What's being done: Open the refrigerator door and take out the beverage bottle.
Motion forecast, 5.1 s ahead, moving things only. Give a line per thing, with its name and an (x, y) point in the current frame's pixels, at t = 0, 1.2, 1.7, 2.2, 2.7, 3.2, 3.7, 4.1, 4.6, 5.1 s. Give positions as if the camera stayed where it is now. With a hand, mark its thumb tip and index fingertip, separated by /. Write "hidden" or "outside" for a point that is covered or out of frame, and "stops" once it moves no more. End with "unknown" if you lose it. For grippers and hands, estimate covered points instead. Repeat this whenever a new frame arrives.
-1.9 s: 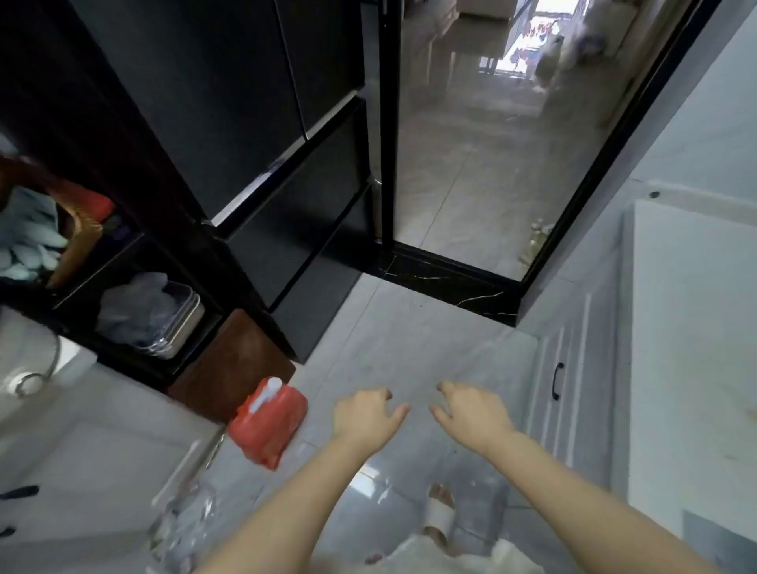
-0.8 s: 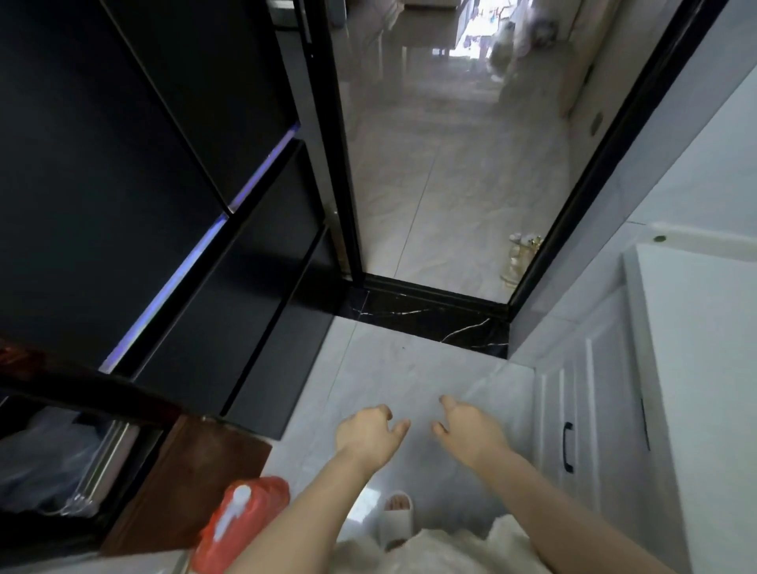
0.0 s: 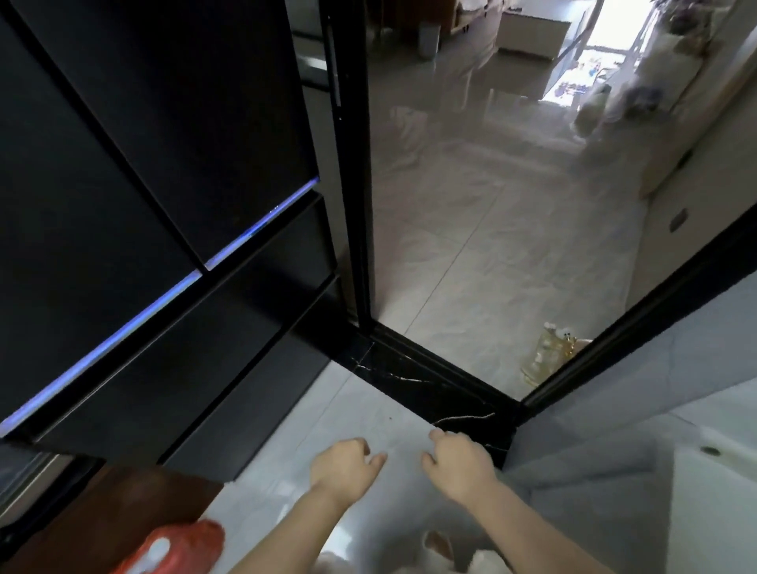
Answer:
black refrigerator door: (71, 237) (71, 237) (71, 237) (71, 237) (71, 237) (71, 237) outside outside outside outside
left hand: (384, 448)/(368, 451) (310, 341)/(301, 353) (266, 330)/(261, 351) (182, 299)/(182, 315) (122, 314)/(141, 325) (113, 300)/(152, 303) (102, 298)/(147, 293) (106, 308)/(156, 307) (103, 304)/(141, 327) (141, 238)/(36, 229)
right hand: (422, 445)/(432, 443) (334, 328)/(338, 322) (287, 305)/(284, 300) (225, 310)/(222, 308) (175, 309)/(181, 302) (160, 273)/(174, 285) (160, 261)/(167, 278) (171, 273)/(178, 290) (202, 301)/(225, 285) (176, 300)/(147, 244)

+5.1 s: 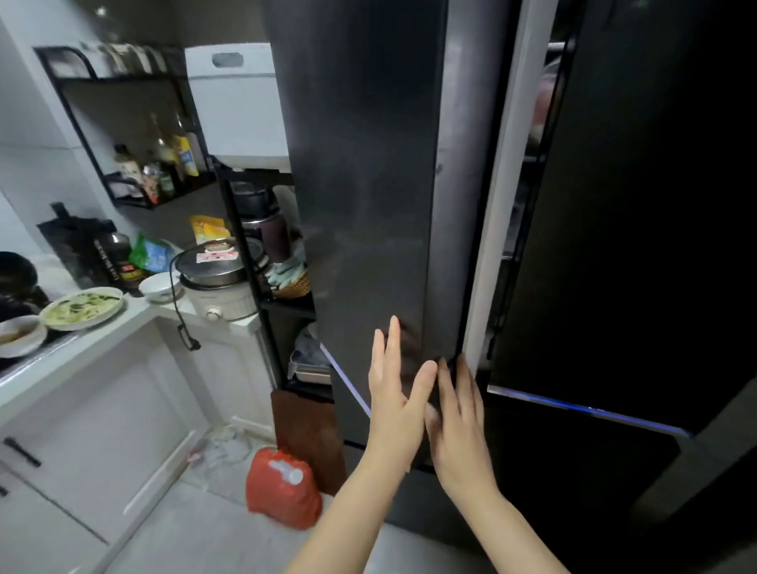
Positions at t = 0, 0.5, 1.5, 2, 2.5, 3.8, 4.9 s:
black refrigerator door: (384, 207) (357, 149) (132, 78) (155, 62) (163, 73) (155, 96) (155, 96)
pale beverage bottle: hidden hidden (438, 116) (438, 116) (438, 116) (451, 115) (411, 204)
white bottle cap: hidden hidden (443, 122) (443, 122) (443, 122) hidden (437, 154)
left hand: (438, 360)/(401, 315) (382, 346)/(374, 275) (143, 258)/(61, 180) (233, 198)/(229, 130) (239, 187)/(237, 135) (327, 122)/(349, 92) (329, 160)/(346, 119)
right hand: (422, 401)/(443, 360) (416, 331)/(434, 274) (203, 263)/(190, 207) (257, 206)/(270, 135) (273, 217)/(277, 146) (438, 141)/(445, 123) (414, 142)/(419, 146)

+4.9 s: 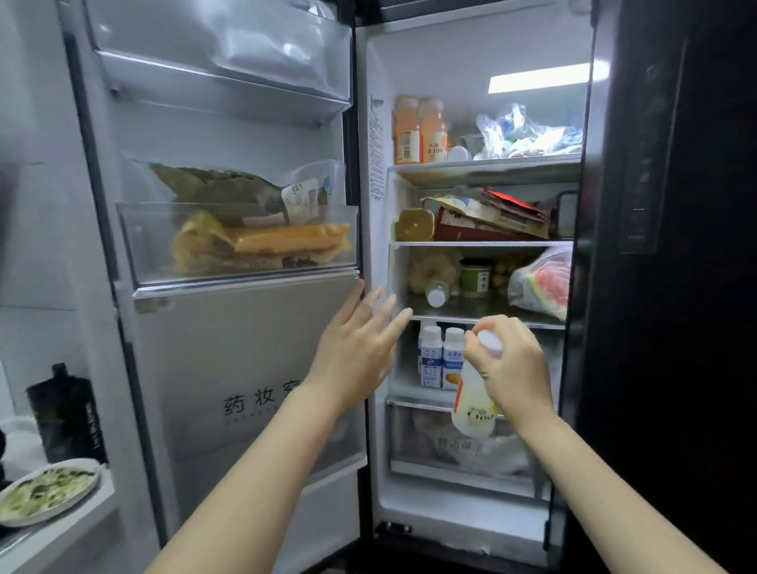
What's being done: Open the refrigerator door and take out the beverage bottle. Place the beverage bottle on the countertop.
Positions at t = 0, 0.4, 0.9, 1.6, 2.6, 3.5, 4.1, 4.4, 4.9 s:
black refrigerator door: (231, 290) (231, 290) (231, 290) hidden hidden (255, 306) (261, 305) (272, 329) (410, 348)
pale beverage bottle: (475, 396) outside outside hidden hidden hidden hidden hidden hidden
white bottle cap: (488, 343) (381, 493) outside hidden hidden hidden hidden hidden hidden
left hand: (382, 346)/(400, 311) (346, 563)/(347, 477) outside unknown
right hand: (469, 335)/(474, 338) (336, 480)/(343, 491) outside unknown

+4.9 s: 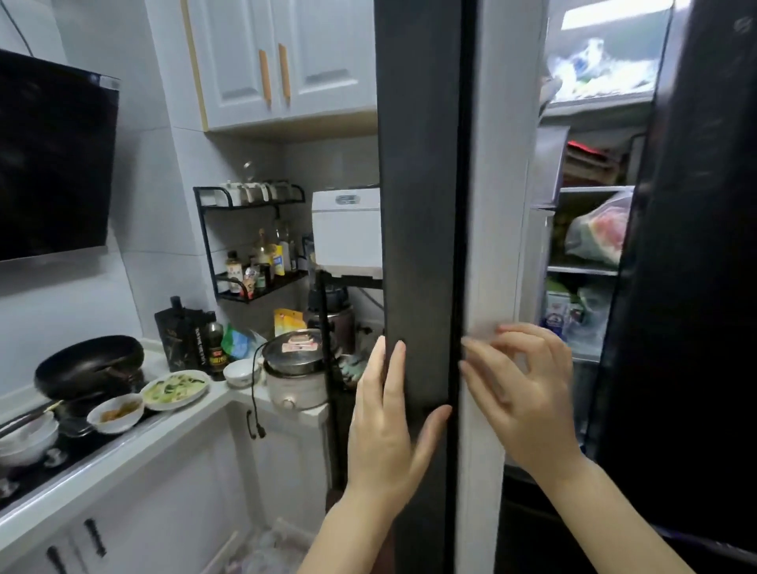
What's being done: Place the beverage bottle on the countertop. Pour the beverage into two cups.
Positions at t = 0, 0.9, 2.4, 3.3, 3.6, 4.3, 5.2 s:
black refrigerator door: (461, 266) (518, 229) (473, 323) hidden hidden hidden hidden
left hand: (445, 402)/(395, 338) (612, 361)/(589, 304) (412, 507)/(388, 503) outside unknown
right hand: (467, 358)/(468, 333) (611, 313)/(625, 262) (448, 496)/(431, 464) outside unknown

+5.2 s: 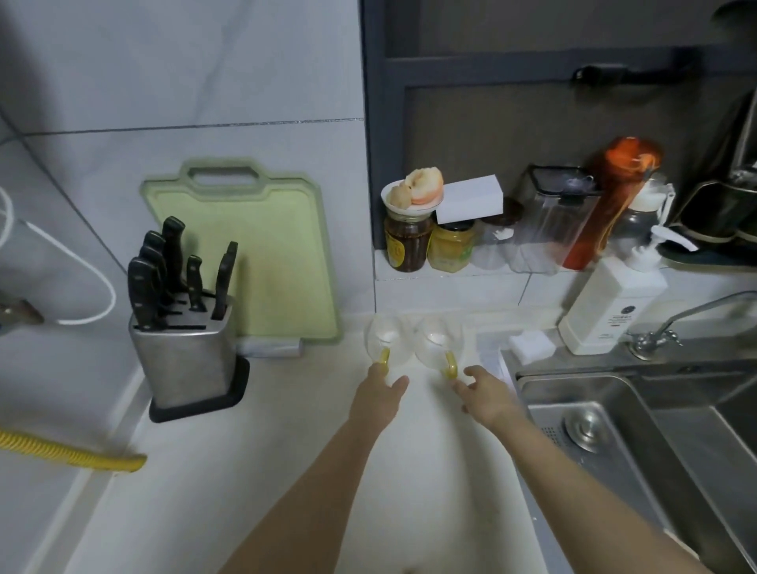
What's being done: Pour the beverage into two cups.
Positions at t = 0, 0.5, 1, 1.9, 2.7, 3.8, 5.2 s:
glass cup with yellow handle: (387, 341) (388, 338) (388, 364) (377, 503) (370, 513) stops
glass cup with yellow handle: (436, 343) (437, 339) (445, 366) (450, 516) (443, 518) (451, 519) (451, 519)
left hand: (404, 377)/(387, 370) (388, 358)/(390, 365) (383, 389)/(389, 398) (362, 557)/outside outside outside outside
right hand: (451, 378)/(461, 376) (453, 364)/(444, 370) (459, 395)/(453, 404) (492, 573)/outside outside/(485, 572) outside outside

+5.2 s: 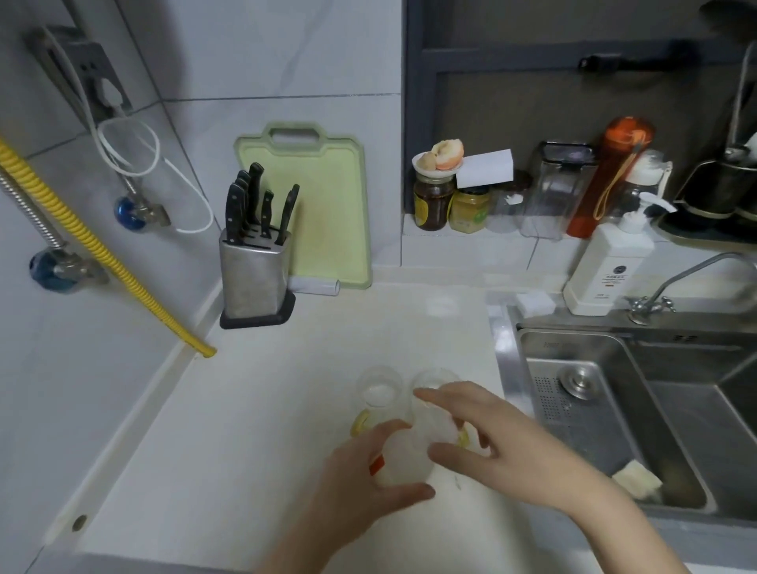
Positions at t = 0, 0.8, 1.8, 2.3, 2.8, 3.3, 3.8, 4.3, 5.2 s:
pale beverage bottle: (408, 450) (389, 452) (360, 394) (366, 381) (356, 384) (351, 385) (346, 386) (341, 380) (333, 382)
left hand: (439, 497)/(419, 425) (401, 494)/(391, 430) (377, 417)/(366, 370) (383, 404)/(375, 360) (372, 401)/(366, 360) (362, 400)/(351, 362) (353, 402)/(343, 363) (346, 393)/(337, 353) (332, 396)/(325, 355)
right hand: (427, 444)/(409, 398) (484, 509)/(495, 473) (493, 511)/(519, 513) (473, 496)/(510, 473) (467, 493)/(504, 474) (468, 496)/(505, 475) (471, 495)/(506, 475) (470, 488)/(506, 477) (470, 489)/(506, 478)

